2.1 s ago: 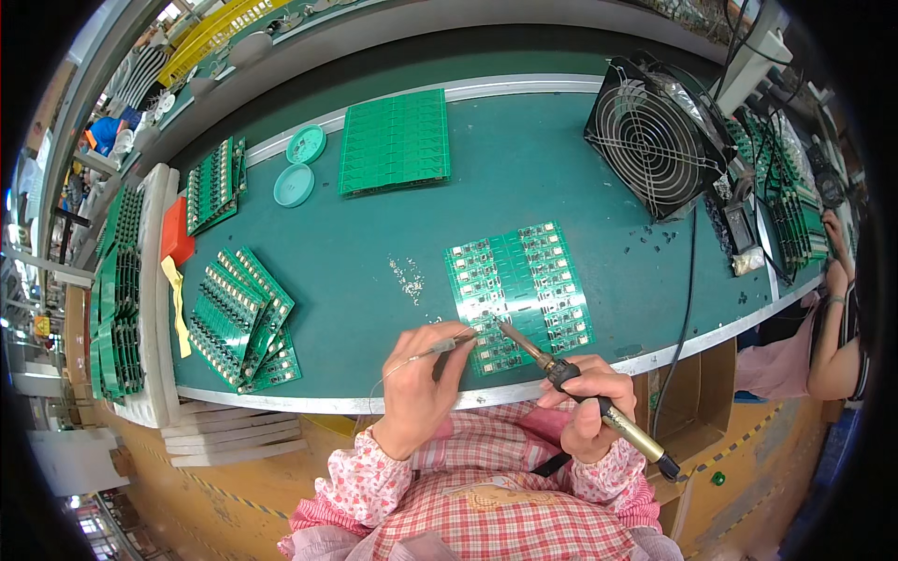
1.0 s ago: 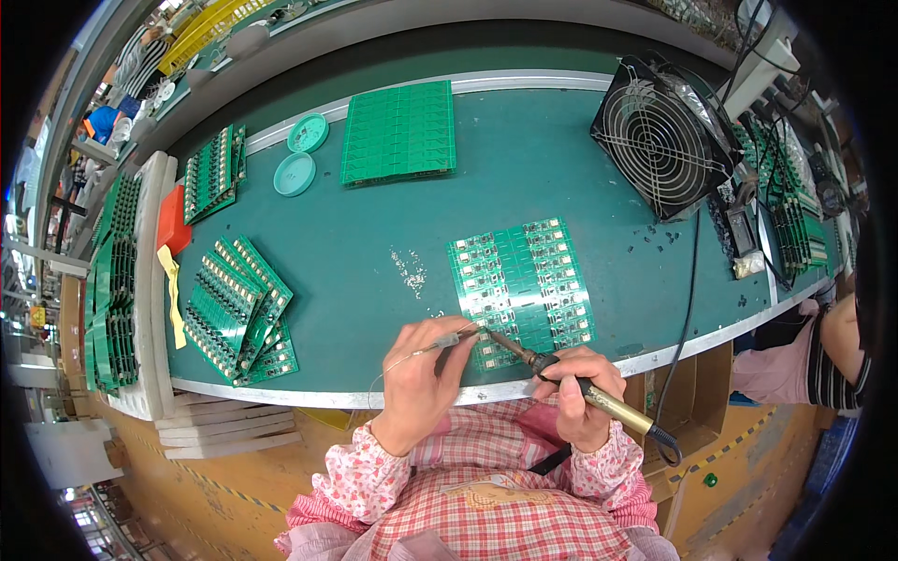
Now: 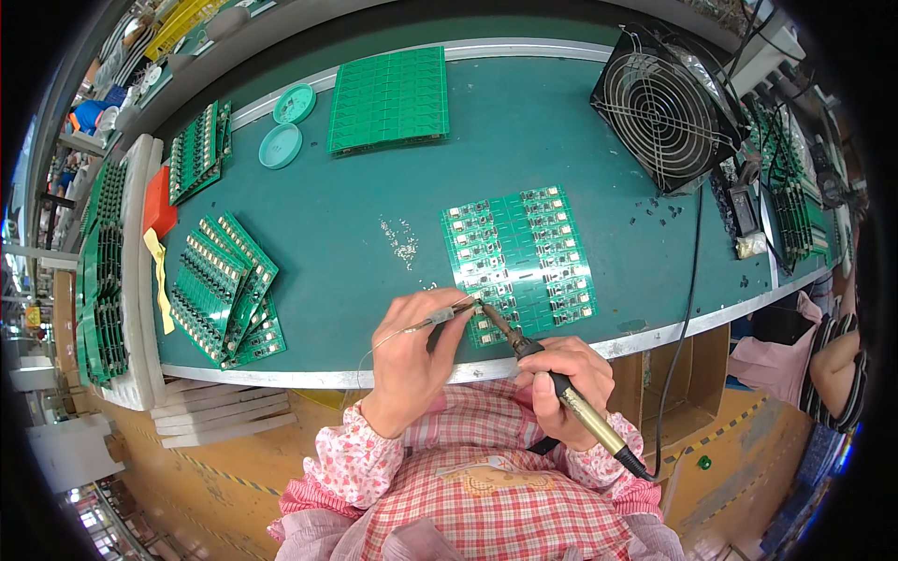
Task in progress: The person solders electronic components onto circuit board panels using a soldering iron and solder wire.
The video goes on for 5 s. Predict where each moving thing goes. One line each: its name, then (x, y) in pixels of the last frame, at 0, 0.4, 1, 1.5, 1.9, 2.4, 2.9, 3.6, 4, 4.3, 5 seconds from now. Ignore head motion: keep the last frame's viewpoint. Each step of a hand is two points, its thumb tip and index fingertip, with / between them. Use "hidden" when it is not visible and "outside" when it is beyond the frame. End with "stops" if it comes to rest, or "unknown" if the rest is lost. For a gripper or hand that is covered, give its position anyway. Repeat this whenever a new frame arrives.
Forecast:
soldering iron: (558, 384) (588, 363) (543, 301) (560, 315) (562, 316) (562, 319) (562, 319) (587, 369) (582, 371) (581, 371) (563, 377)
metal tweezers: (439, 317) (440, 315) (377, 303) (386, 288) (385, 291) (423, 318) (436, 310) stops
thin solder wire: (389, 338) (389, 335) (336, 337) (347, 325) (348, 326) (382, 342) (389, 335) stops
left hand: (459, 314)/(463, 299) (461, 314)/(464, 299) (402, 308)/(400, 293) (409, 293)/(405, 283) (407, 293)/(404, 285) (447, 314)/(452, 302) (456, 310)/(461, 296) stops
right hand: (526, 373)/(527, 362) (566, 358)/(560, 351) (518, 326)/(522, 285) (533, 318)/(542, 287) (535, 318)/(543, 289) (536, 318)/(542, 290) (534, 320)/(544, 293) (556, 362)/(563, 350) (549, 368)/(559, 354) (547, 368)/(557, 353) (530, 362)/(533, 352)

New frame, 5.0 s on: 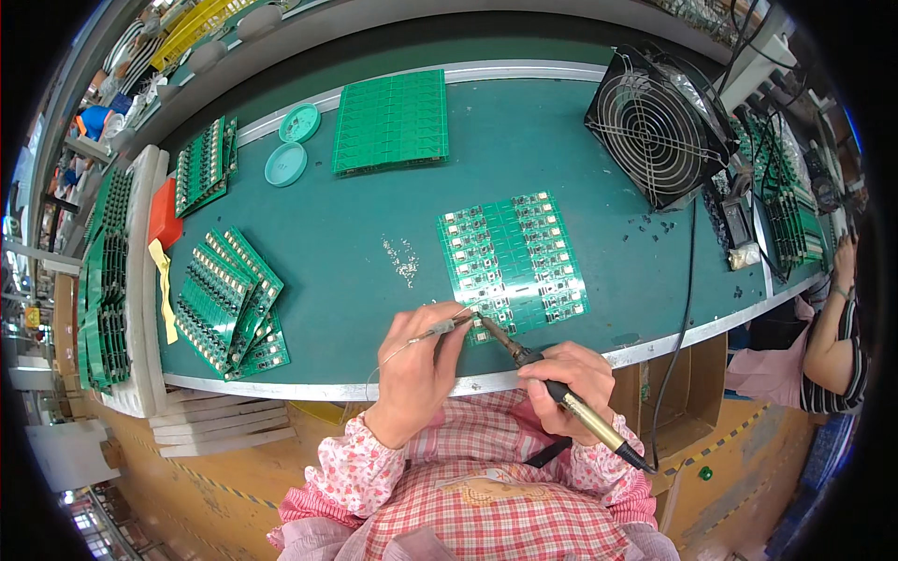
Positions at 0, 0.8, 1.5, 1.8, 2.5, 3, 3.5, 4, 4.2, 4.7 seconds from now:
soldering iron: (558, 390) (581, 372) (551, 320) (550, 323) (553, 327) (557, 331) (580, 349) (581, 352) (591, 382) (578, 388)
metal tweezers: (442, 327) (443, 322) (383, 316) (386, 317) (388, 316) (390, 317) (437, 332) stops
thin solder wire: (396, 351) (395, 349) (344, 352) (346, 351) (346, 351) (347, 350) (391, 360) stops
left hand: (458, 327)/(461, 314) (461, 325)/(464, 312) (406, 316)/(403, 305) (411, 320)/(407, 307) (411, 319)/(409, 307) (409, 317)/(409, 307) (460, 334)/(461, 323) (457, 333)/(460, 320) unknown
right hand: (527, 375)/(530, 366) (547, 358)/(554, 338) (523, 331)/(535, 290) (525, 331)/(534, 293) (527, 331)/(536, 295) (534, 331)/(545, 299) (554, 340)/(569, 316) (555, 346)/(568, 326) (568, 375)/(573, 357) (555, 394)/(558, 373)

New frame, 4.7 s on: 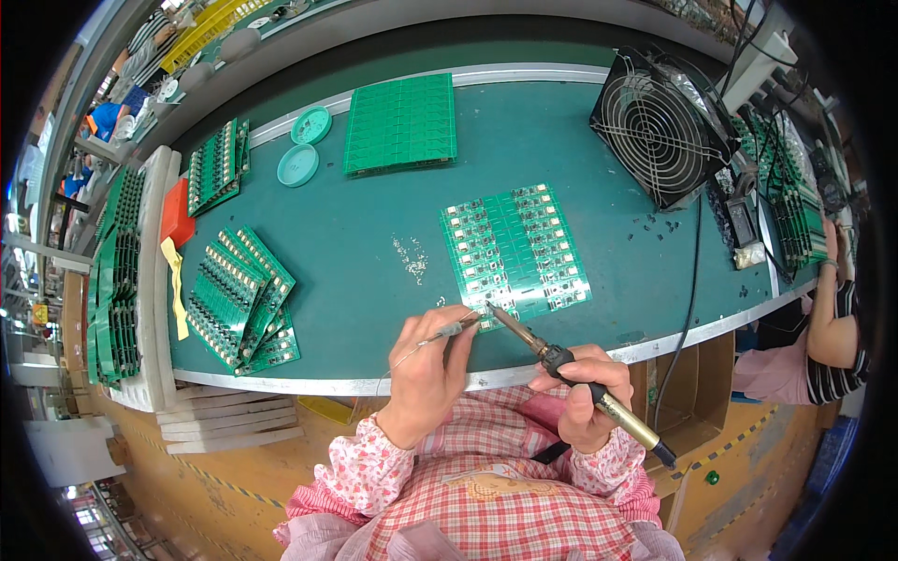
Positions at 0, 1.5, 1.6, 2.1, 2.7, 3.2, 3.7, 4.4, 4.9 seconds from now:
soldering iron: (582, 383) (588, 374) (581, 364) (565, 342) (574, 347) (574, 346) (582, 352) (589, 361) (580, 403)
metal tweezers: (452, 328) hidden (453, 328) (390, 316) (398, 314) (402, 321) (406, 329) (447, 344) (450, 343)
thin solder wire: (406, 356) hidden (407, 356) (351, 350) (359, 347) (362, 353) (366, 359) (404, 369) (406, 369)
right hand: (559, 389)/(564, 368) (561, 366)/(562, 354) (556, 360)/(559, 344) (541, 344)/(549, 316) (548, 347)/(558, 323) (549, 348)/(558, 323) (555, 353)/(567, 327) (565, 361)/(576, 336) (572, 416)/(567, 387)

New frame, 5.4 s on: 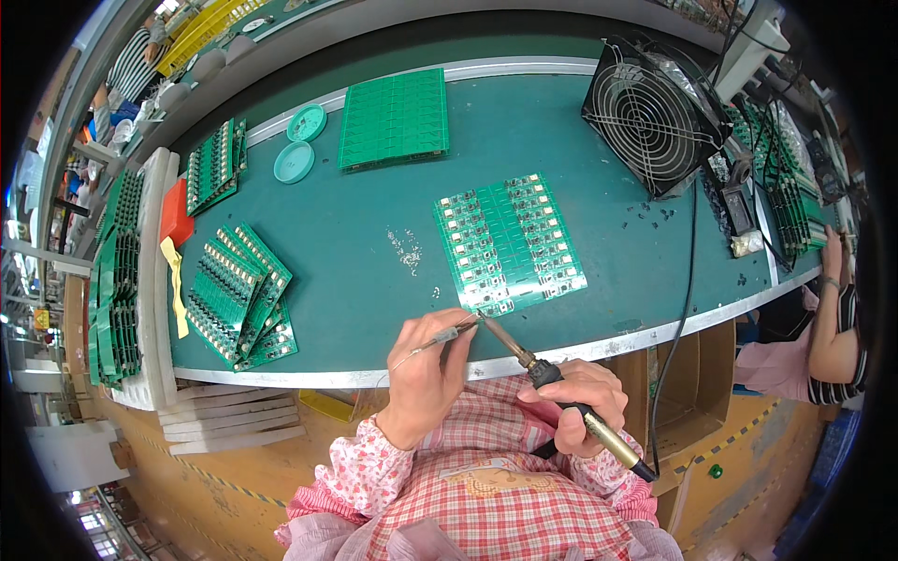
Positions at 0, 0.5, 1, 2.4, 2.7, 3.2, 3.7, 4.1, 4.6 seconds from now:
soldering iron: (567, 397) (568, 392) (559, 395) (626, 314) (673, 297) (537, 244) (592, 301) (575, 288) (589, 286)
metal tweezers: (448, 334) (448, 334) (448, 335) (455, 328) (415, 332) (398, 323) (389, 303) (396, 305) (393, 309)
thin solder wire: (404, 359) (404, 360) (406, 360) (411, 354) (389, 355) (358, 355) (352, 340) (356, 344) (354, 347)
green circuit board panel: (509, 245) (509, 245) (509, 245) (526, 245) (529, 234) (565, 326) (549, 316) (522, 312) (527, 307)
left hand: (466, 335)/(468, 318) (462, 333)/(467, 318) (467, 336)/(469, 317) (477, 336)/(476, 323) (446, 338)/(447, 326) (419, 329)/(411, 315) (416, 308)/(410, 296) stops
right hand: (564, 413)/(550, 388) (552, 394)/(544, 379) (541, 395)/(535, 382) (582, 304)/(618, 276) (625, 251)/(656, 221) (543, 270)/(511, 243) (559, 327)/(575, 289) (542, 321)/(550, 278) (553, 322)/(568, 279)

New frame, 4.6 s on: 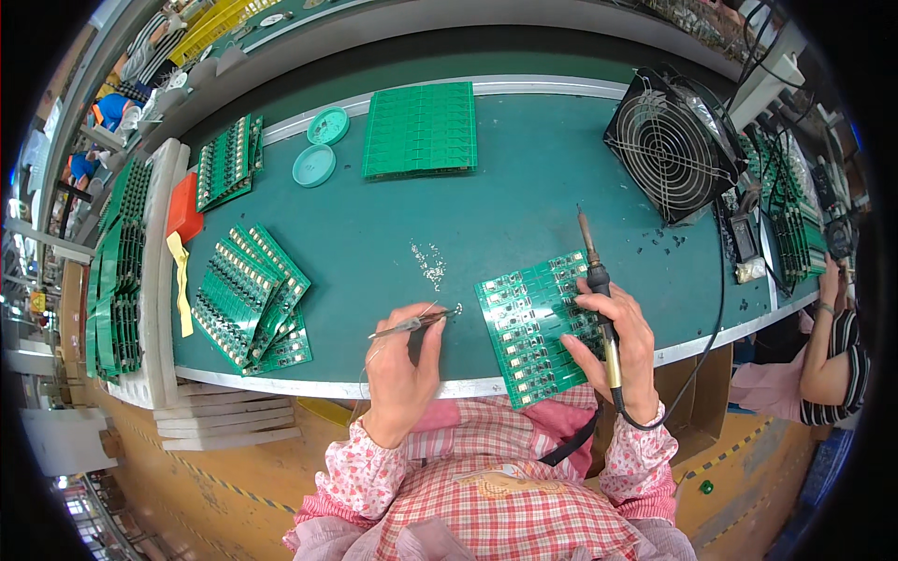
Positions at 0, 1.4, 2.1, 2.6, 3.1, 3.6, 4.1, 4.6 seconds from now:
soldering iron: (603, 309) (363, 241) (453, 149) (491, 97) (672, 275) (592, 348) (564, 421) (616, 393)
metal tweezers: (411, 324) (213, 324) (178, 310) (177, 329) (298, 344) (480, 387) (444, 375) (409, 361)
thin solder wire: (370, 360) hidden hidden hidden (267, 369) (354, 404) (448, 431) (357, 378)
green circuit board panel: (543, 327) (293, 280) (226, 285) stops
green circuit board panel: (421, 129) (421, 129) (414, 125) (424, 89) (588, 342) (530, 356) (549, 345) (574, 337)
left hand: (433, 325)/(432, 314) (229, 329)/(228, 314) (196, 307)/(201, 300) (197, 320)/(200, 309) (317, 337)/(311, 319) (472, 392)/(491, 381) (501, 439)/(532, 433) (427, 372)/(429, 361)
right hand: (566, 342)/(584, 302) (338, 261)/(318, 228) (446, 171)/(434, 134) (478, 108)/(466, 85) (629, 282)/(627, 247) (562, 368)/(568, 345) (554, 446)/(553, 436) (602, 387)/(610, 371)

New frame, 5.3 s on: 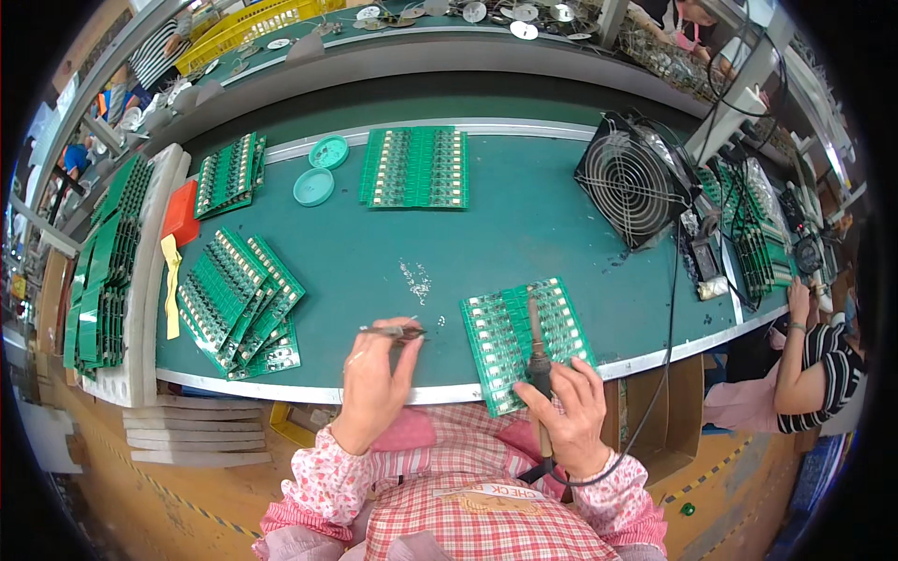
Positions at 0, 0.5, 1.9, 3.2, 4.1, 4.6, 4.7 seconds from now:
soldering iron: (540, 390) (540, 366) (466, 322) (580, 350) (570, 344) (573, 349) (565, 347)
metal tweezers: (393, 331) (395, 326) (423, 362) (435, 317) (439, 319) stops
thin solder wire: (354, 356) (358, 353) (371, 377) (392, 332) stops
left hand: (412, 342)/(409, 329) (416, 333)/(415, 320) (432, 359)/(437, 345) (449, 320)/(452, 311) stops
right hand: (537, 402)/(523, 383) (510, 388)/(516, 357) (460, 350)/(460, 334) (561, 354)/(562, 327) (552, 350)/(560, 336) (547, 349)/(552, 339) (541, 344)/(544, 338)

